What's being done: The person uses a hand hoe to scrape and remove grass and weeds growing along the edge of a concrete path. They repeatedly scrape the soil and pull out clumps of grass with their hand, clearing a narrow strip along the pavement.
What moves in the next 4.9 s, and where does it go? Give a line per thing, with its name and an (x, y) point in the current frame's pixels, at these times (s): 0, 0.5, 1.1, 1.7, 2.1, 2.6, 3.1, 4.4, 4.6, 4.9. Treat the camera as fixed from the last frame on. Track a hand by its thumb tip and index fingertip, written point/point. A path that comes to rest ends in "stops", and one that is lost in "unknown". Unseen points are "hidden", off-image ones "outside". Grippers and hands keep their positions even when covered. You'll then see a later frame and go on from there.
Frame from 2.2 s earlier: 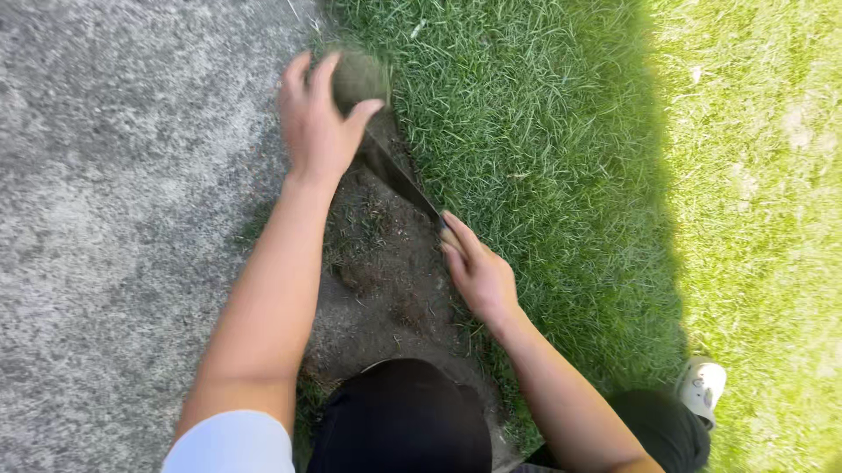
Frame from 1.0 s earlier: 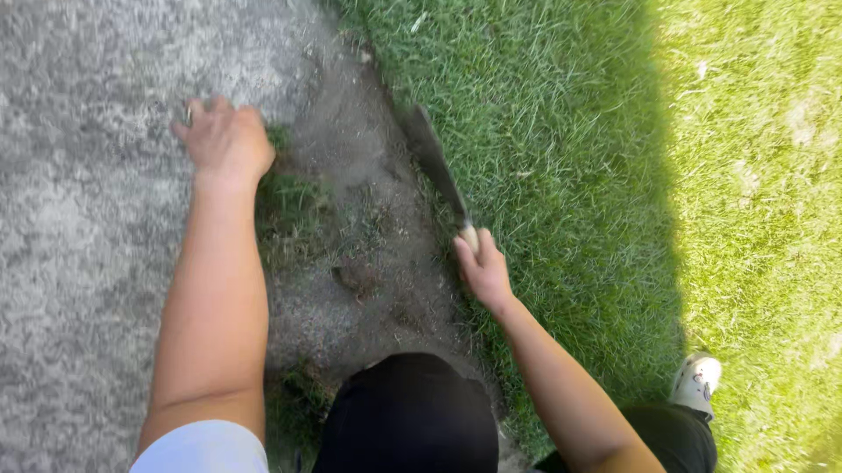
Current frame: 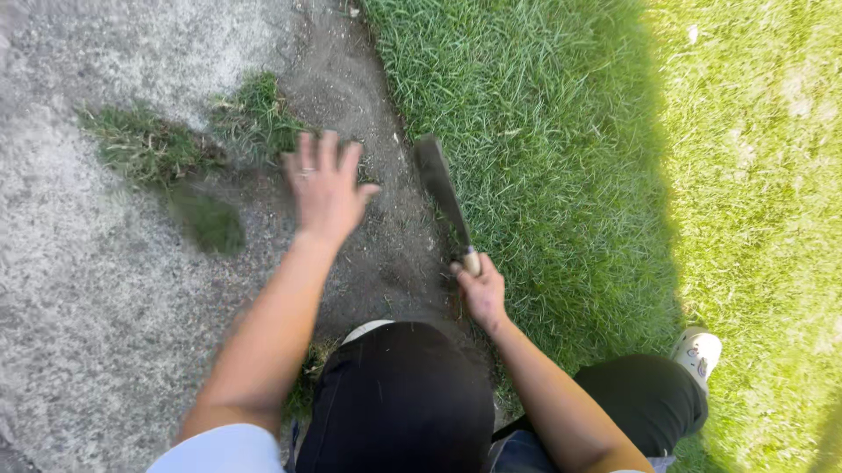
broad-bladed hand hoe with wooden handle: (450, 210) (453, 223) (511, 99) outside outside outside outside outside outside (482, 6)
ragged grass clump: (147, 145) (158, 165) (114, 181) (77, 203) stops
leafy grass clump with soil: (261, 118) (261, 118) (165, 111) (89, 120) stops
small grass tuft with soil: (207, 221) (209, 243) (187, 228) (172, 213) (172, 213) hidden hidden hidden hidden hidden
left hand: (369, 193)/(351, 155) (387, 217)/(386, 203) (283, 171)/(240, 127) (282, 178)/(222, 115) (280, 177)/(224, 116) (185, 116)/(159, 95) outside outside outside outside
right hand: (453, 266)/(464, 266) (464, 261)/(476, 259) (533, 164)/(545, 133) outside outside outside outside outside outside (468, 63)/(482, 63)

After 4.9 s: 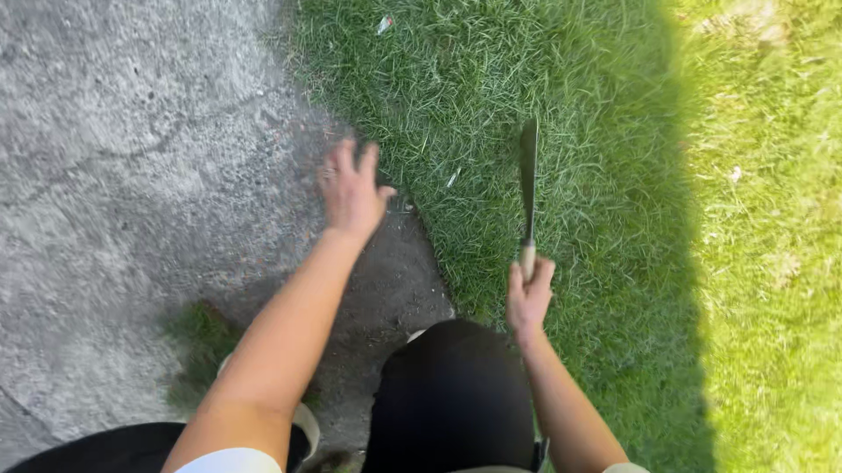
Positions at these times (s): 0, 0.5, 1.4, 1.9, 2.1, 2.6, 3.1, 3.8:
broad-bladed hand hoe with wooden handle: (529, 204) (443, 234) (446, 219) (454, 191) (412, 204) (405, 182) (390, 162) (515, 53)
left hand: (385, 189)/(366, 146) (389, 192)/(387, 191) (375, 188)/(369, 181) (358, 173)/(355, 164) (349, 171)/(344, 160) (349, 185)/(306, 139) (347, 183)/(299, 135) (350, 182)/(301, 134)
right hand: (514, 264)/(527, 256) (458, 285)/(466, 283) (458, 286)/(463, 289) (459, 275)/(461, 268) (430, 249)/(442, 251) (423, 233)/(430, 237) (408, 210)/(420, 219) (454, 205)/(446, 200)

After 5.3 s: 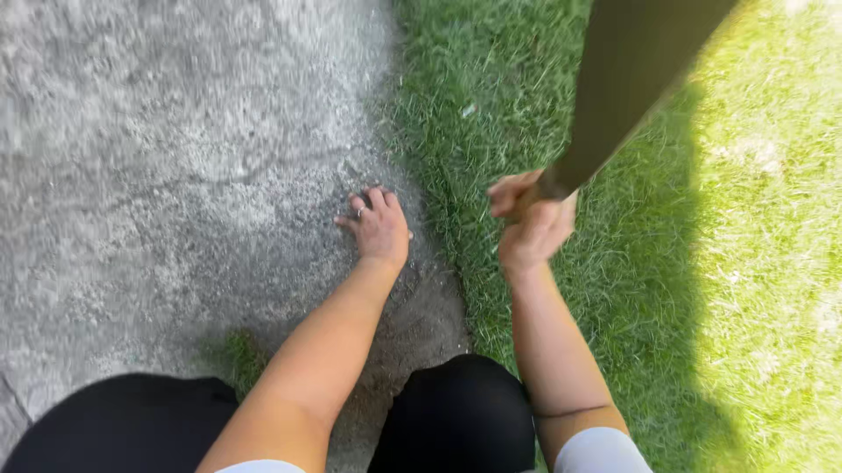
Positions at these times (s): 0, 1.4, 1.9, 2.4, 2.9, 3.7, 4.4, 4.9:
broad-bladed hand hoe with wooden handle: (618, 92) (642, 191) (582, 282) (470, 286) (482, 346) (446, 227) (449, 217) (442, 211)
narrow strip of turf: hidden (411, 172) (411, 172) (411, 172) (411, 172) (393, 165) (351, 123) (303, 140)
left hand: (405, 235)/(381, 195) (407, 239)/(378, 196) (400, 235)/(375, 196) (375, 203)/(368, 192) (449, 250)/(450, 237) (428, 221)/(417, 196) (374, 150)/(370, 138) (402, 213)/(382, 173)
right hand: (522, 201)/(502, 194) (525, 287)/(507, 281) (520, 323)/(503, 320) (492, 336)/(490, 341) (523, 395)/(511, 394) (461, 272)/(451, 274) (468, 280)/(461, 281) (459, 270)/(453, 275)

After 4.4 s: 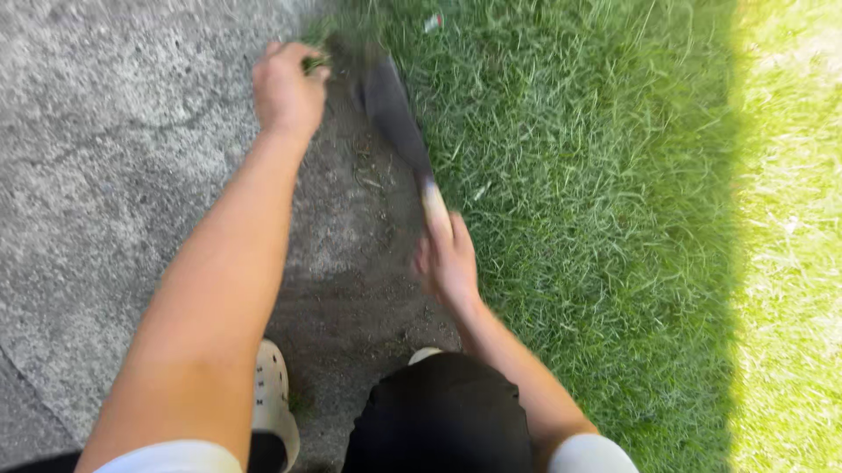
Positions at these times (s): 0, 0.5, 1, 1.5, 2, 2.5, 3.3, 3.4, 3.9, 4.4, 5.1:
broad-bladed hand hoe with wooden handle: (410, 147) (402, 139) (420, 171) (430, 201) (407, 172) (404, 145) (506, 13) (524, 18) (521, 39) outside (395, 35)
narrow strip of turf: (316, 55) (256, 73) (256, 91) (256, 91) (256, 91) (256, 91) (256, 91) (256, 91) (237, 98) hidden hidden
thick square grass clump: hidden (366, 47) (366, 47) (366, 47) (366, 47) (214, 52) (126, 94) stops
left hand: (323, 72)/(315, 57) (363, 148)/(333, 99) (363, 175)/(327, 111) (353, 170)/(327, 125) (342, 185)/(326, 159) (340, 181)/(324, 152) (388, 94)/(363, 28) (397, 128)/(392, 93) (260, 75)/(251, 5) (229, 17)/outside (224, 39)/outside
right hand: (436, 221)/(430, 223) (424, 209)/(419, 216) (438, 229)/(427, 232) (449, 237)/(442, 249) (430, 202)/(422, 214) (456, 193)/(480, 186) (534, 50)/(533, 49) (550, 56)/(549, 53) (547, 71)/(554, 68) outside (394, 69)/(411, 68)

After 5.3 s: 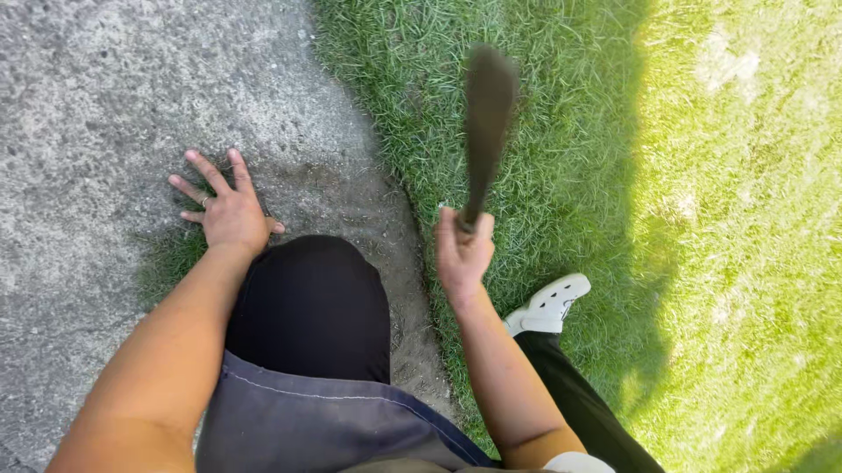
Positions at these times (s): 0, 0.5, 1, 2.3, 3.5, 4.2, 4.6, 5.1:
broad-bladed hand hoe with wooden handle: (483, 151) (510, 150) (502, 204) (498, 59) (384, 76) outside outside outside
right hand: (442, 229)/(450, 237) (440, 216)/(448, 221) (442, 227)/(448, 231) (437, 166)/(446, 176) (388, 123)/(398, 129) (431, 46)/(450, 55) (401, 56)/(420, 58) (408, 34)/(423, 31)

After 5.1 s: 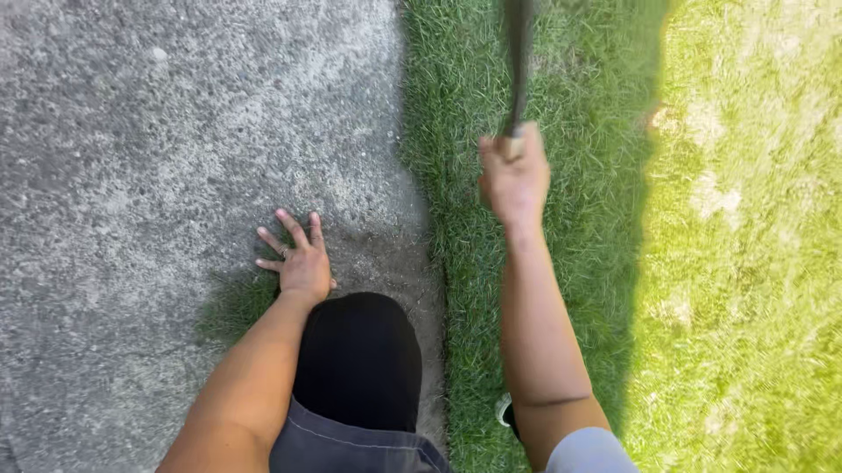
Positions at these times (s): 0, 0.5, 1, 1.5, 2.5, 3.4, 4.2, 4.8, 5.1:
broad-bladed hand hoe with wooden handle: (517, 79) (477, 242) (438, 217) (430, 279) (434, 292) (425, 271) (549, 246) (588, 162) (586, 126)
left hand: (336, 282)/(315, 216) (341, 283)/(317, 218) (345, 284)/(320, 214) (345, 283)/(319, 213) (345, 283)/(320, 216) (343, 289)/(319, 223) (335, 277)/(315, 221) (437, 169)/(403, 134) (445, 146)/(410, 118)
right hand: (485, 162)/(497, 161) (464, 303)/(468, 285) (447, 277)/(431, 275) (439, 323)/(421, 323) (445, 306)/(425, 315) (434, 295)/(426, 307) (572, 303)/(585, 285) (603, 153)/(613, 148) (602, 101)/(605, 88)

